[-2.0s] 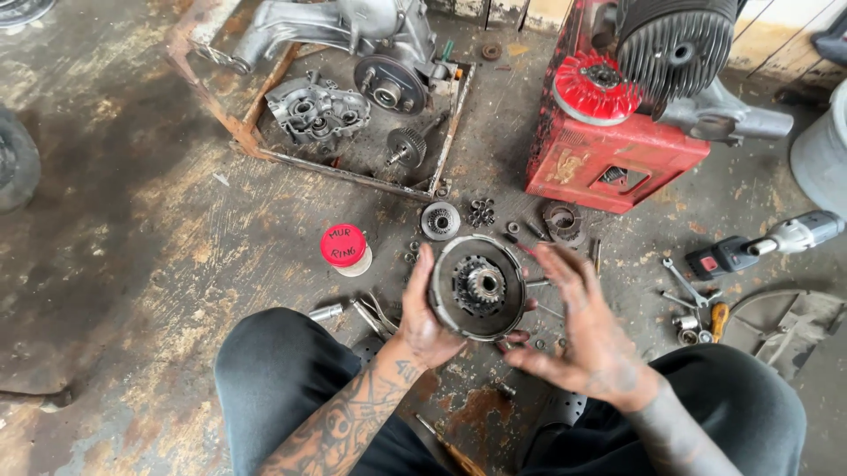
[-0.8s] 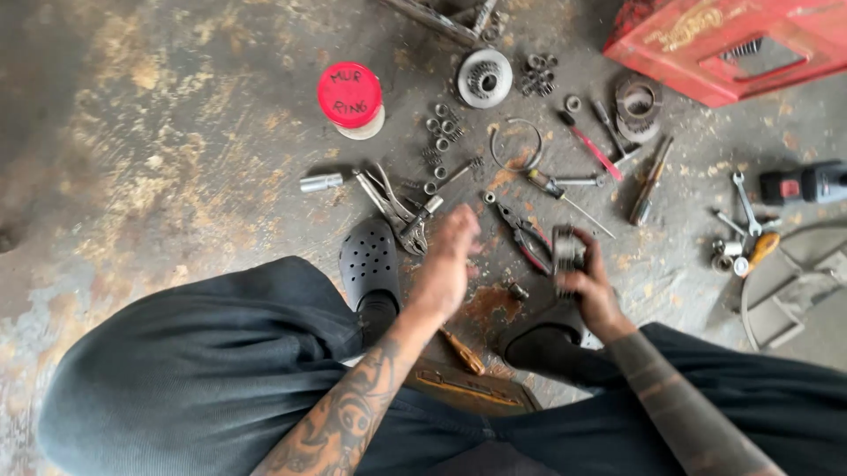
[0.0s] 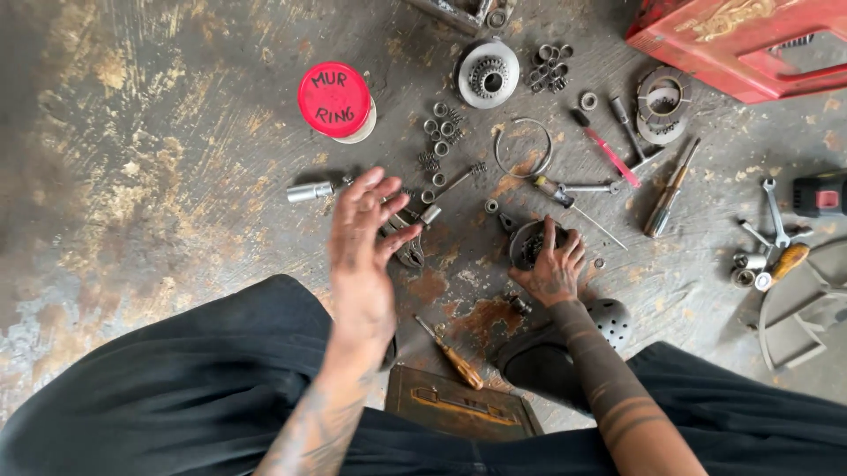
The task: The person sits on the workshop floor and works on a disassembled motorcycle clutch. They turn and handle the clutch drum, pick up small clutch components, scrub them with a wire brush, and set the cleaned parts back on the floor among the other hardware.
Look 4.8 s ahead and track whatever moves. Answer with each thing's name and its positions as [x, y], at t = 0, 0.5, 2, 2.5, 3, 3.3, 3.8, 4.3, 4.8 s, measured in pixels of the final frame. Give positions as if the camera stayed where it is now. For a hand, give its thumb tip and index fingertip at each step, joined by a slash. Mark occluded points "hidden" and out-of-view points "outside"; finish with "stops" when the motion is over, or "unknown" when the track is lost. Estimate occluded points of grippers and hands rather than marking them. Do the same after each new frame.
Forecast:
thin metal retaining ring: [524, 148] [524, 148] hidden [389, 179] [297, 126] [332, 81] [340, 90] stops
red-handled brush: [606, 148] [606, 148] [606, 148] [606, 148] [633, 153] [631, 158] [622, 149] [639, 146] [702, 141]
small clutch coil spring: [476, 171] [476, 171] [476, 171] [476, 171] [476, 171] [476, 171] [476, 171] [504, 161] [547, 146]
left hand: [368, 201]/[381, 169] [15, 269]/[12, 205] [431, 196]/[427, 156] [381, 185]/[410, 166] [311, 151]/[316, 97] [384, 136]/[335, 31] [387, 148]/[343, 42] [495, 183]/[502, 157] [551, 164]/[560, 138]
right hand: [509, 273]/[551, 216] [514, 240]/[526, 209] [419, 233]/[429, 226] [558, 192]/[578, 174] [642, 178]/[654, 163] [642, 180]/[648, 170] [633, 174]/[640, 163] [637, 167]/[645, 163] [676, 176]/[687, 171]

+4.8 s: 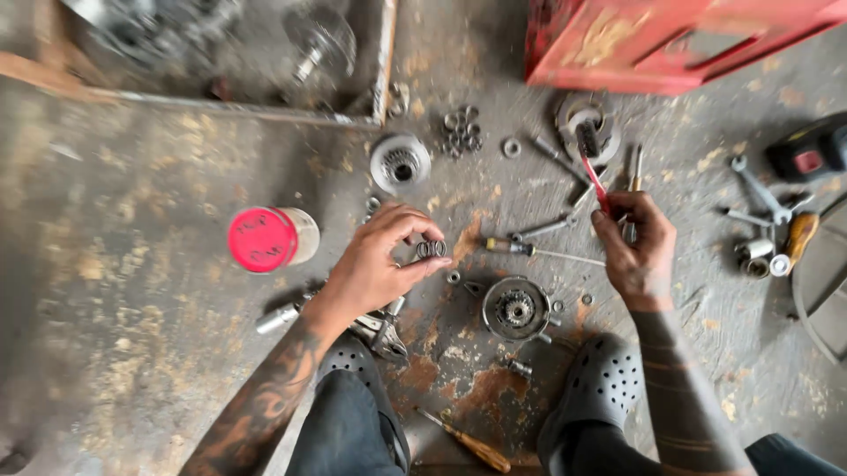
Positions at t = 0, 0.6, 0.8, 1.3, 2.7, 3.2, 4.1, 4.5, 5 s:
red-handled brush: [597, 182] outside outside outside outside outside outside outside outside
small clutch coil spring: [430, 250] hidden outside outside outside [406, 442] outside outside outside
right hand: [592, 215]/[602, 207] outside outside outside outside [558, 464]/[554, 445] [557, 474]/outside [565, 469]/[572, 454] outside/[524, 419]

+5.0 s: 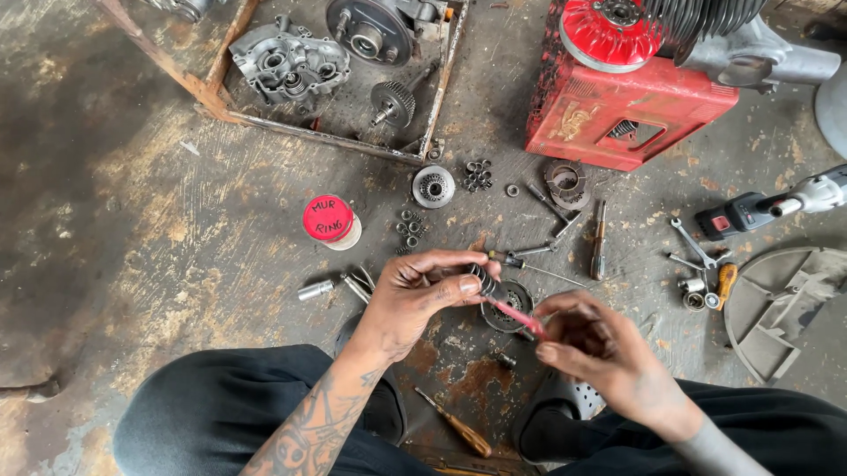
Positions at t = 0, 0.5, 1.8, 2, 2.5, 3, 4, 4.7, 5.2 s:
red-handled brush: [528, 323] [530, 326] [526, 317] [531, 302] [527, 307] [525, 327] [527, 306] [515, 310] [512, 324]
small clutch coil spring: [482, 280] [484, 277] [471, 262] [462, 263] [470, 258] [469, 267] [468, 270] [455, 276] [458, 278]
left hand: [471, 286]/[483, 256] [476, 275]/[483, 254] [469, 280]/[466, 250] [464, 279]/[470, 250] [466, 277]/[474, 242] [467, 282]/[475, 263] [465, 283]/[465, 258] [462, 292]/[463, 262] [449, 290]/[463, 251]
right hand: [542, 353]/[533, 319] [554, 326]/[548, 359] [541, 335]/[531, 344] [550, 326]/[560, 308] [560, 324]/[541, 338] [551, 341]/[543, 359] [553, 326]/[566, 314] [537, 330]/[548, 315] [545, 336]/[527, 353]

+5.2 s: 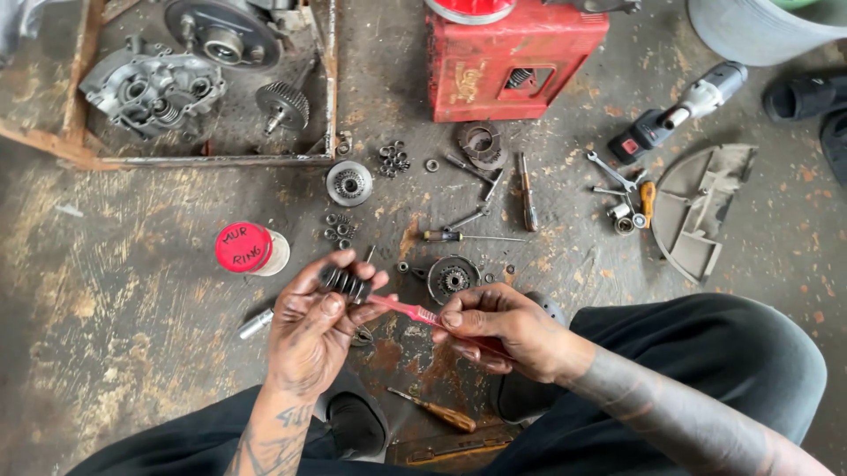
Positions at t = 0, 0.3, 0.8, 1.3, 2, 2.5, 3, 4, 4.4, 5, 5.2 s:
red-handled brush: [418, 313] [416, 308] [420, 335] [416, 311] [412, 296] [408, 313] [413, 315] [412, 309] [423, 302] [411, 302] [417, 316]
small clutch coil spring: [347, 284] [343, 286] [348, 298] [337, 289] [335, 287] [344, 289] [350, 292] [353, 287] [367, 281] stops
left hand: [338, 300]/[346, 254] [341, 298]/[345, 272] [338, 307]/[348, 280] [335, 296]/[338, 277] [337, 297]/[334, 268] [345, 292]/[342, 271] [355, 293]/[354, 265] [355, 295]/[349, 272] [366, 298]/[365, 265] [359, 296]/[357, 274] [364, 299]/[362, 273]
right hand: [451, 317]/[441, 338] [451, 323]/[451, 311] [444, 341]/[450, 364] [452, 331]/[443, 305] [452, 308]/[453, 287] [442, 344]/[443, 300] [445, 319]/[445, 346] [443, 331]/[447, 318] [456, 338]/[447, 307] [446, 321]/[446, 299] [444, 326]/[447, 355]

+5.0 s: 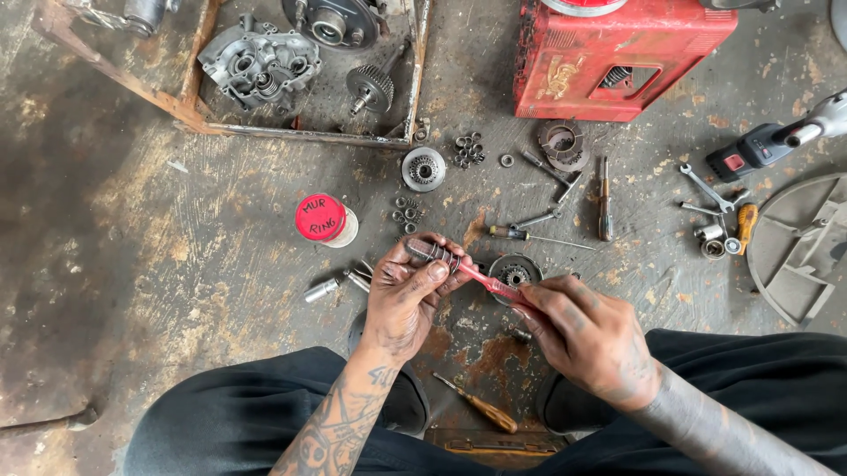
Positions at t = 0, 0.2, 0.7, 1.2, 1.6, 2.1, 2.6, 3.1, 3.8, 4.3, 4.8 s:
red-handled brush: [491, 284] [493, 300] [498, 303] [489, 304] [497, 304] [499, 303] [498, 292] [504, 297] [490, 273] [618, 233] [597, 257]
small clutch coil spring: [442, 258] [446, 260] [454, 268] [448, 269] [460, 271] [468, 270] [470, 267] [472, 264] [501, 277] [357, 271] [242, 265]
left hand: [441, 270]/[441, 248] [445, 273]/[445, 248] [449, 282]/[449, 265] [456, 289]/[460, 256] [471, 292]/[472, 263] [476, 287]/[480, 264] [478, 282]/[480, 263] [479, 281]/[481, 263] [504, 302]/[507, 275] [490, 337]/[498, 315] [248, 279]/[254, 258]
right hand: [523, 309]/[529, 287] [521, 314]/[519, 344] [539, 310]/[534, 342] [515, 346]/[509, 307] [538, 323]/[529, 341] [529, 316]/[525, 341] [521, 313]/[523, 307] [523, 318]/[513, 318] [545, 286]/[534, 275] [648, 198]/[636, 210] [597, 252]/[577, 257]

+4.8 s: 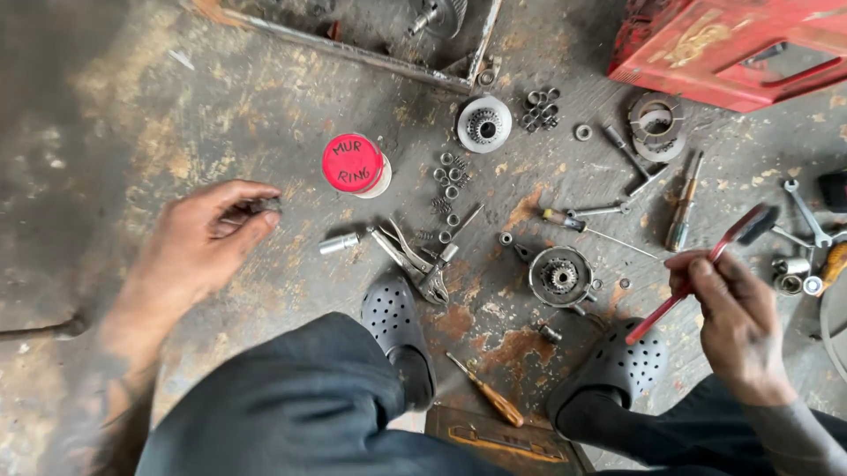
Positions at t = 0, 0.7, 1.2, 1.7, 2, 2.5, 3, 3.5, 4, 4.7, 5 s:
red-handled brush: [700, 275] [549, 296] [552, 302] [555, 302] [564, 307] [598, 298] [708, 299] [735, 404] [677, 346] [685, 414] [675, 338]
small clutch coil spring: [441, 206] [441, 206] [441, 206] [427, 193] [419, 185] [403, 169] [367, 174] [618, 345] [584, 302] [609, 344] [590, 304]
left hand: [272, 226]/[279, 197] [430, 209]/[435, 185] [428, 203]/[429, 177] [451, 201]/[451, 194] [448, 200]/[453, 188] [403, 183]/[405, 157] [375, 224]/[395, 154] [605, 353]/[618, 333] [582, 305]/[587, 286] [598, 370]/[636, 342] [584, 324]/[587, 288]
right hand: [703, 270]/[672, 268] [546, 287]/[534, 289] [551, 294]/[539, 296] [555, 292]/[540, 295] [563, 296]/[548, 295] [598, 283]/[578, 282] [720, 296]/[676, 276] [746, 444]/[747, 396] [687, 362]/[689, 333] [686, 400]/[633, 400] [702, 370]/[737, 351]

